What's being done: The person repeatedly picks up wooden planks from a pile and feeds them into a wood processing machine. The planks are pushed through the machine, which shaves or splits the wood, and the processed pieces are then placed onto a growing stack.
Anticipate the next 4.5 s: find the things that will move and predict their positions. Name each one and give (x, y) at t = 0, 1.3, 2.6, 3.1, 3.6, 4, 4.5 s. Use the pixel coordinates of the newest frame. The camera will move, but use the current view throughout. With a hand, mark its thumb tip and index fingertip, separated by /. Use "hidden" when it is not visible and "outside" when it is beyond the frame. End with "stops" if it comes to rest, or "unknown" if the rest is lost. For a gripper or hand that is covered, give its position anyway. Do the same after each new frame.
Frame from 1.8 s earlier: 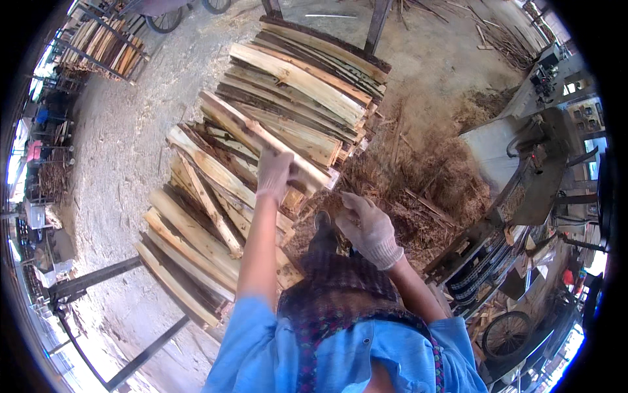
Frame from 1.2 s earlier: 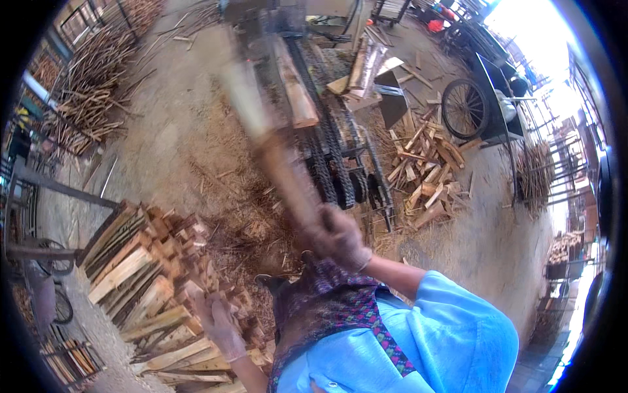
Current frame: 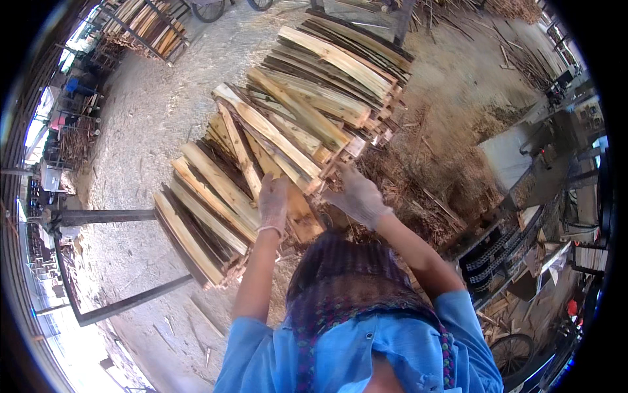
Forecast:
wavy pale plank: (267, 130) (560, 232) (555, 267) stops
broad pale plank: (275, 157) (342, 137) (542, 243) (537, 198) (536, 190) (532, 216) hidden
left hand: (283, 178)/(271, 174) (350, 194)/(333, 177) (462, 246)/(457, 241) (345, 255)/(343, 255) (367, 263)/(363, 260) (330, 243)/(332, 239) (314, 214)/(321, 214)
right hand: (326, 194)/(343, 164) (503, 295)/(513, 302) (539, 242)/(531, 243) (536, 192)/(535, 204) (533, 196)/(531, 197) (524, 227)/(534, 221) (358, 121)/(359, 128)

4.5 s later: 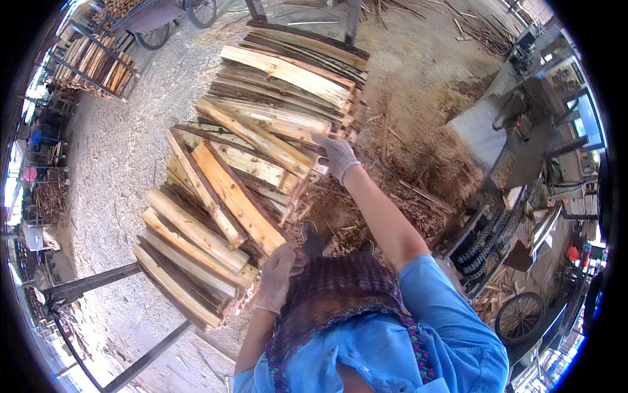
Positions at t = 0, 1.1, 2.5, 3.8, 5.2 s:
thick yellowish plank: (257, 136) (276, 169) (523, 232) (516, 166) (509, 167)
left hand: (290, 249)/(297, 246) (291, 194)/(306, 194) (476, 272)/(475, 247) (383, 228)/(381, 232) (362, 197)/(354, 194)
right hand: (314, 137)/(317, 142) (333, 246)/(344, 212) (521, 233)/(512, 231) (515, 155)/(514, 168) (415, 123)/(426, 99)

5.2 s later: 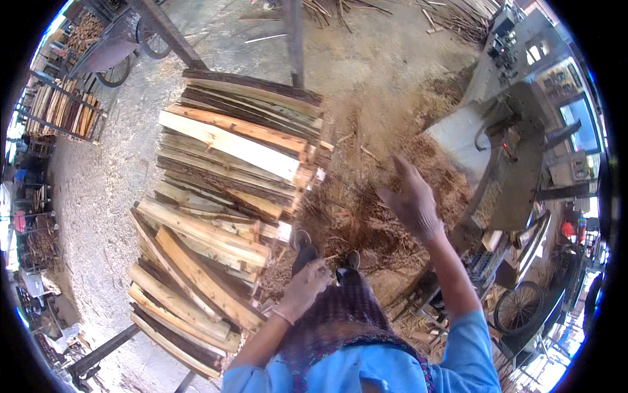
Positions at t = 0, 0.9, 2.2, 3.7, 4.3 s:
bunch of bark-edged planks: hidden (280, 173) (469, 200) (500, 200) (485, 233)
left hand: (328, 272)/(323, 260) (260, 197)/(303, 176) (449, 260)/(425, 239) (349, 297)/(346, 285) (375, 294)/(369, 281)
right hand: (385, 188)/(400, 155) (367, 257)/(354, 258) (419, 310)/(452, 276) (508, 190)/(502, 203) (507, 207)/(508, 200)

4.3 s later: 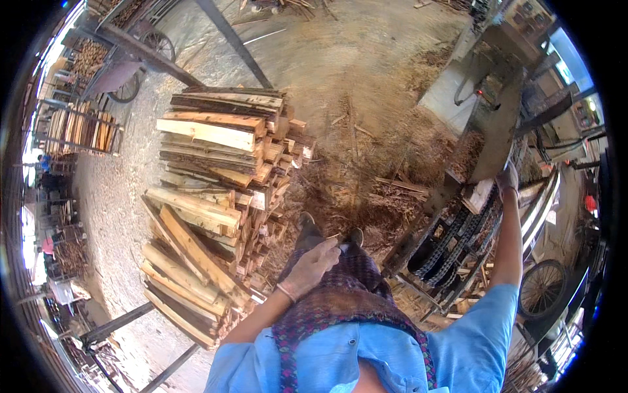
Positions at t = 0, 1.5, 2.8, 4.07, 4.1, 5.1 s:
bright cream plank: (206, 134) (246, 109) (509, 180) hidden hidden hidden
orange bark-backed planks: (214, 119) (214, 119) (214, 119) (214, 119) (219, 121) (253, 162)
reddish bark slab: hidden (198, 126) (198, 126) (198, 126) (198, 126) (204, 153)
left hand: (334, 253)/(335, 243) (236, 175)/(234, 162) (347, 249)/(351, 231) (242, 197)/(250, 192) (240, 199)/(248, 195) (238, 176)/(243, 172)
right hand: (500, 162)/(502, 155) (284, 191)/(293, 172) (494, 201)/(500, 199) (254, 148)/(255, 116) (252, 144)/(252, 114) (248, 204)/(260, 195)

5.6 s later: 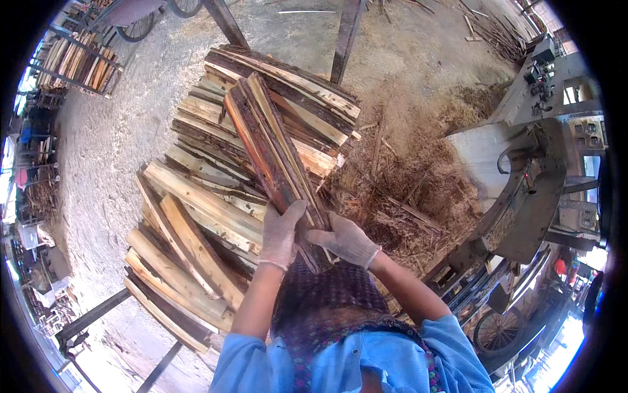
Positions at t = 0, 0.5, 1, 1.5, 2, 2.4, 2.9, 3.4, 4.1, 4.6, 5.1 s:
orange bark-backed planks: (286, 167) (302, 192) (374, 210) (475, 253) (498, 250) (514, 306) (515, 237) (513, 217) (504, 266) hidden hidden
reddish bark slab: (263, 162) (243, 183) (255, 195) (255, 195) (255, 195) (255, 195) (255, 195) (255, 195) (255, 195) (240, 178) (231, 169)
tan bark-edged plank: hidden hidden hidden hidden hidden hidden hidden hidden (268, 139) (259, 130) (248, 143)
left hand: (303, 202)/(295, 194) (262, 213)/(229, 205) (396, 262)/(399, 231) (474, 304)/(470, 279) (476, 303)/(473, 278) (496, 336)/(508, 301) (379, 297)/(378, 280) (360, 296)/(359, 285) (344, 268)/(340, 252) (284, 217)/(283, 206) (283, 195)/(288, 193)
right hand: (309, 235)/(318, 220) (335, 260)/(334, 244) (411, 316)/(386, 258) (439, 342)/(443, 292) (430, 331)/(466, 310) (470, 336)/(475, 320) (515, 240)/(504, 244) (515, 215)/(512, 222) (403, 242)/(419, 213) (310, 159)/(314, 168) (319, 182)/(317, 199)

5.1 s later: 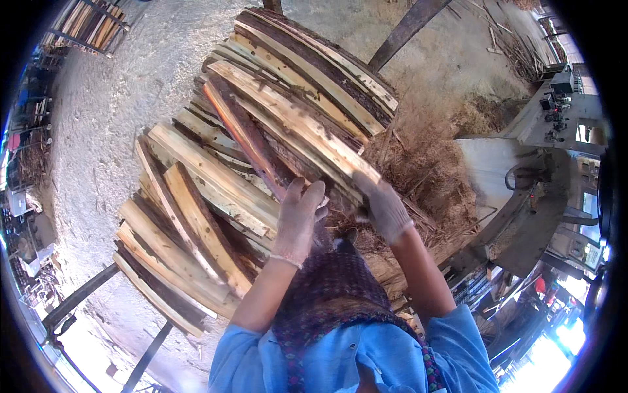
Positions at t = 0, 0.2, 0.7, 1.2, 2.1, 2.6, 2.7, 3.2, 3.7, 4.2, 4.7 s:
reddish bark slab: (250, 142) (249, 162) stops
tan bark-edged plank: (294, 120) (302, 161) (304, 191) (355, 221) (510, 319) (535, 297) (535, 297) (535, 297) hidden hidden hidden
pale bark-edged plank: hidden hidden hidden (346, 255) (525, 311) (521, 310) (521, 312) (537, 331) (523, 259) (535, 280) (535, 280)
long bark-edged plank: hidden hidden hidden (313, 221) (501, 260) (496, 261) (496, 264) (495, 276) (483, 247) (532, 254) (513, 259)
bunch of pale split planks: hidden hidden hidden (305, 224) (499, 260) (478, 266) (479, 269) (509, 264) (478, 249) (516, 233) (477, 233)
left hand: (318, 182)/(318, 178) (315, 189)/(324, 188) (317, 216)/(322, 209) (356, 267)/(354, 252) (460, 316)/(465, 295) (454, 309)/(457, 297) (454, 314)/(458, 299) (463, 324)/(468, 295) (455, 297)/(450, 278) (464, 304)/(471, 287) (448, 291)/(449, 264)
right hand: (355, 173)/(347, 188) (369, 229)/(347, 231) (319, 252)/(330, 217) (364, 295)/(365, 246) (459, 347)/(468, 324) (444, 344)/(465, 321) (444, 344)/(464, 319) (468, 336)/(483, 328) (502, 255)/(503, 256) (482, 313)/(491, 300) (485, 309)/(491, 303)

